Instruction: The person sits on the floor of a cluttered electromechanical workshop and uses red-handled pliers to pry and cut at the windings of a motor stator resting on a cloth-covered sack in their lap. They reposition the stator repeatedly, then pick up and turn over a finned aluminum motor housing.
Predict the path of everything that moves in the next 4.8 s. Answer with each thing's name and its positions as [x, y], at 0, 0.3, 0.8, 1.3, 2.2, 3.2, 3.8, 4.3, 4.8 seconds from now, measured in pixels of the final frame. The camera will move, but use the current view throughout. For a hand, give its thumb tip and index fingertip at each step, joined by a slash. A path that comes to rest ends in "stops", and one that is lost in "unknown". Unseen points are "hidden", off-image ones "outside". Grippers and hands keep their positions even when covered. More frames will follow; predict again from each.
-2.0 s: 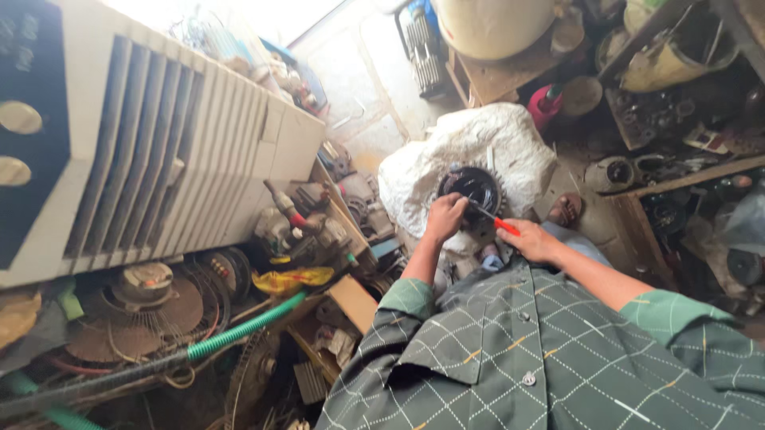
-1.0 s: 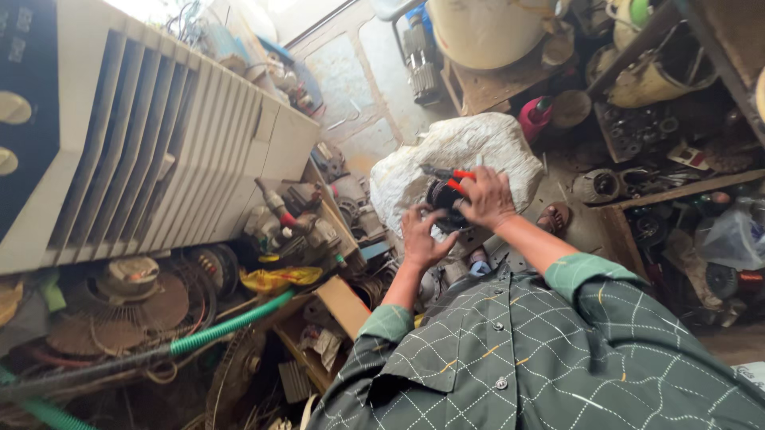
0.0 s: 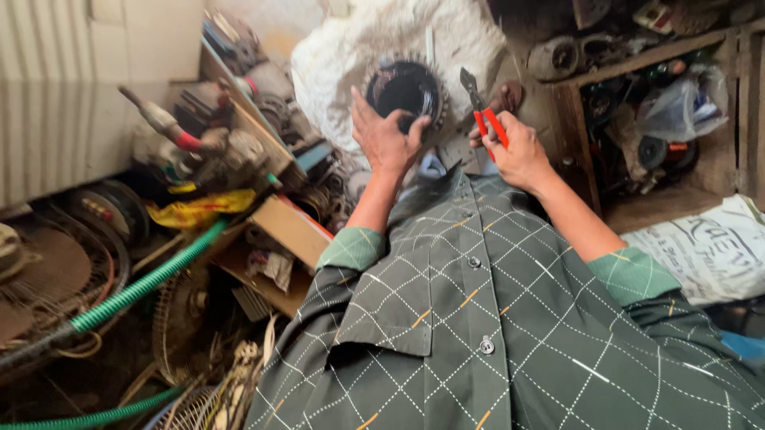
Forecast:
finned motor stator with dark windings: [404, 98] [405, 94] [394, 93] [402, 97] [409, 101] [424, 111] [429, 116] [424, 116] [401, 88]
red-handled cutting pliers: [482, 110] [473, 120] [476, 86] [452, 72] [474, 101] [434, 119] [436, 121] [435, 112] [473, 62]
left hand: [427, 119]/[408, 118] [421, 117]/[405, 120] [405, 113]/[392, 108] [419, 122]/[391, 101] [409, 91]/[397, 95] [420, 123]/[417, 110] [423, 125]/[410, 108] [422, 125]/[408, 108] [436, 112]/[408, 100]
right hand: [489, 135]/[490, 136] [482, 145]/[475, 141] [428, 102]/[463, 91] [427, 114]/[448, 74] [470, 134]/[480, 122] [483, 144]/[473, 143] [484, 146]/[476, 142] [471, 130]/[457, 111] [453, 78]/[491, 48]

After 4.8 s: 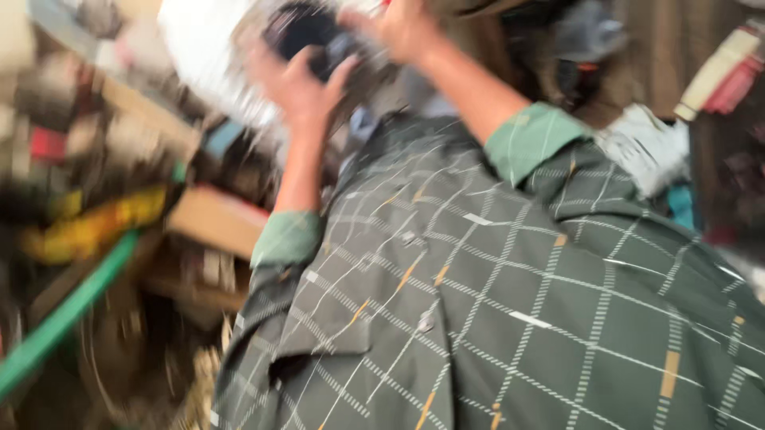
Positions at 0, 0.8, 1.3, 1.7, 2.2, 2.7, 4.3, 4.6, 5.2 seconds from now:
finned motor stator with dark windings: [308, 42] [305, 51] [304, 44] [320, 52] [319, 52] [318, 60] [270, 40] [282, 42] [298, 38]
red-handled cutting pliers: [385, 5] hidden hidden hidden hidden outside outside outside hidden
pliers with one cream and one red handle: [723, 72] [723, 72] [723, 72] [723, 72] [723, 72] [723, 72] [723, 72] [742, 35] [704, 60]
left hand: [354, 65]/[319, 54] [332, 60]/[229, 18] [335, 52]/[226, 36] [349, 58]/[249, 41] [329, 71]/[266, 68] [329, 106]/[259, 89] [303, 81]/[269, 63] [309, 70]/[251, 49] [308, 32]/[237, 22]

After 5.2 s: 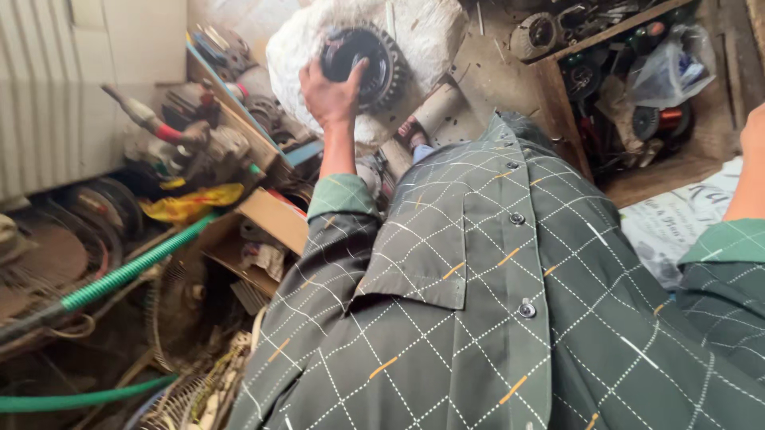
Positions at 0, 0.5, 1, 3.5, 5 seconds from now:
finned motor stator with dark windings: [361, 67] [370, 72] [381, 81] hidden [362, 91]
pliers with one cream and one red handle: [759, 75] [681, 93] [411, 103] [401, 92] [392, 92]
left hand: [368, 62]/[316, 55] [367, 100]/[353, 65] [385, 110]/[379, 85] unknown

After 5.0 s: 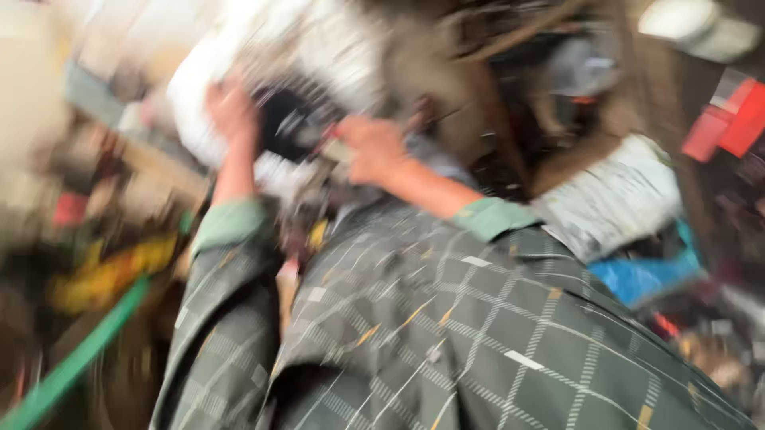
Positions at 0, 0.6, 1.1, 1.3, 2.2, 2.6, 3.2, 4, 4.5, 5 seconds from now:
finned motor stator with dark windings: [293, 119] [278, 109] [289, 108] [286, 103] [288, 107] [290, 110] [312, 115] stops
red-handled cutting pliers: hidden [732, 95] hidden hidden hidden [614, 55] [397, 112] [376, 136] [364, 150] [356, 138]
pliers with one cream and one red handle: [330, 141] [692, 112] [684, 118] stops
left hand: [234, 66]/[232, 72] [280, 131]/[258, 110] [315, 129]/[261, 104] [324, 127]/[277, 111] [320, 126]/[282, 115] [303, 104]/[294, 104] [304, 96]/[299, 96] [344, 128]/[317, 123] [322, 140]/[317, 127] [315, 124]/[316, 126]
right hand: [342, 159]/[341, 136] [615, 113]/[670, 107] unknown

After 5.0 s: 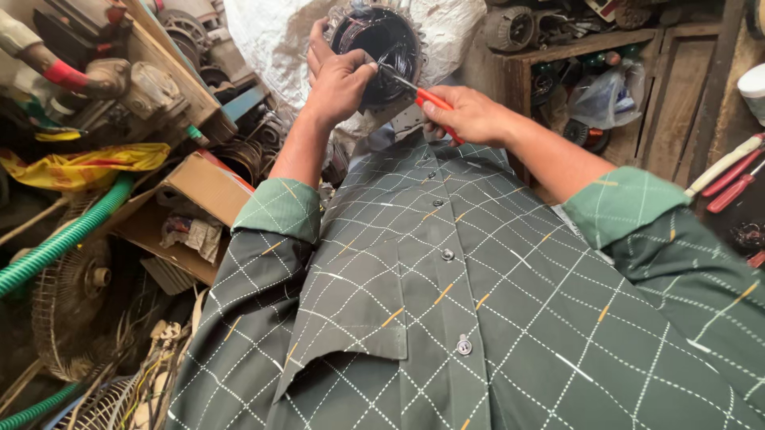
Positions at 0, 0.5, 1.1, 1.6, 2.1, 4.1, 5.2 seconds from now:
finned motor stator with dark windings: [375, 54] [372, 63] [371, 73] [370, 74] [373, 69] [366, 70] [370, 76]
red-handled cutting pliers: [423, 97] [419, 107] [414, 113] [412, 106] [418, 99] [451, 66] [410, 106]
left hand: [374, 68]/[371, 71] [366, 76]/[364, 80] [362, 81]/[357, 87] [363, 82]/[356, 90] [365, 83]/[359, 89] [368, 89]/[364, 79] [363, 101]/[361, 79]
right hand: [424, 107]/[423, 116] [421, 115]/[416, 127] [415, 119]/[412, 133] [414, 118]/[418, 132] [419, 121]/[422, 109] [434, 82]/[428, 73] [416, 130]/[425, 123]

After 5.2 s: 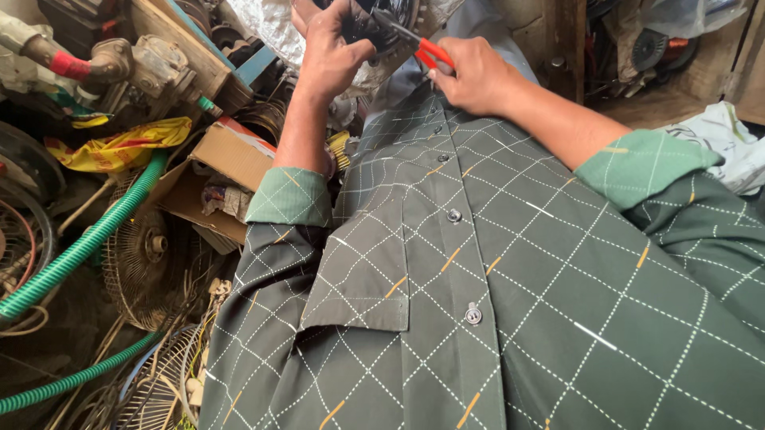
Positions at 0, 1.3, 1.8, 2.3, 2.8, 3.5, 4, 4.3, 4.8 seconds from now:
finned motor stator with dark windings: [373, 17] [373, 13] outside [370, 1] outside outside outside outside outside
red-handled cutting pliers: [422, 47] hidden [465, 37] [436, 48] [421, 54] [428, 32] [389, 38] [396, 55] [424, 51]
left hand: [368, 48]/[363, 22] [380, 13]/[374, 18] [382, 13]/[370, 17] [386, 37]/[367, 13] [375, 34]/[366, 19] [364, 23]/[362, 22] [340, 21]/[343, 19] [342, 17]/[342, 12] [363, 20]/[363, 15]

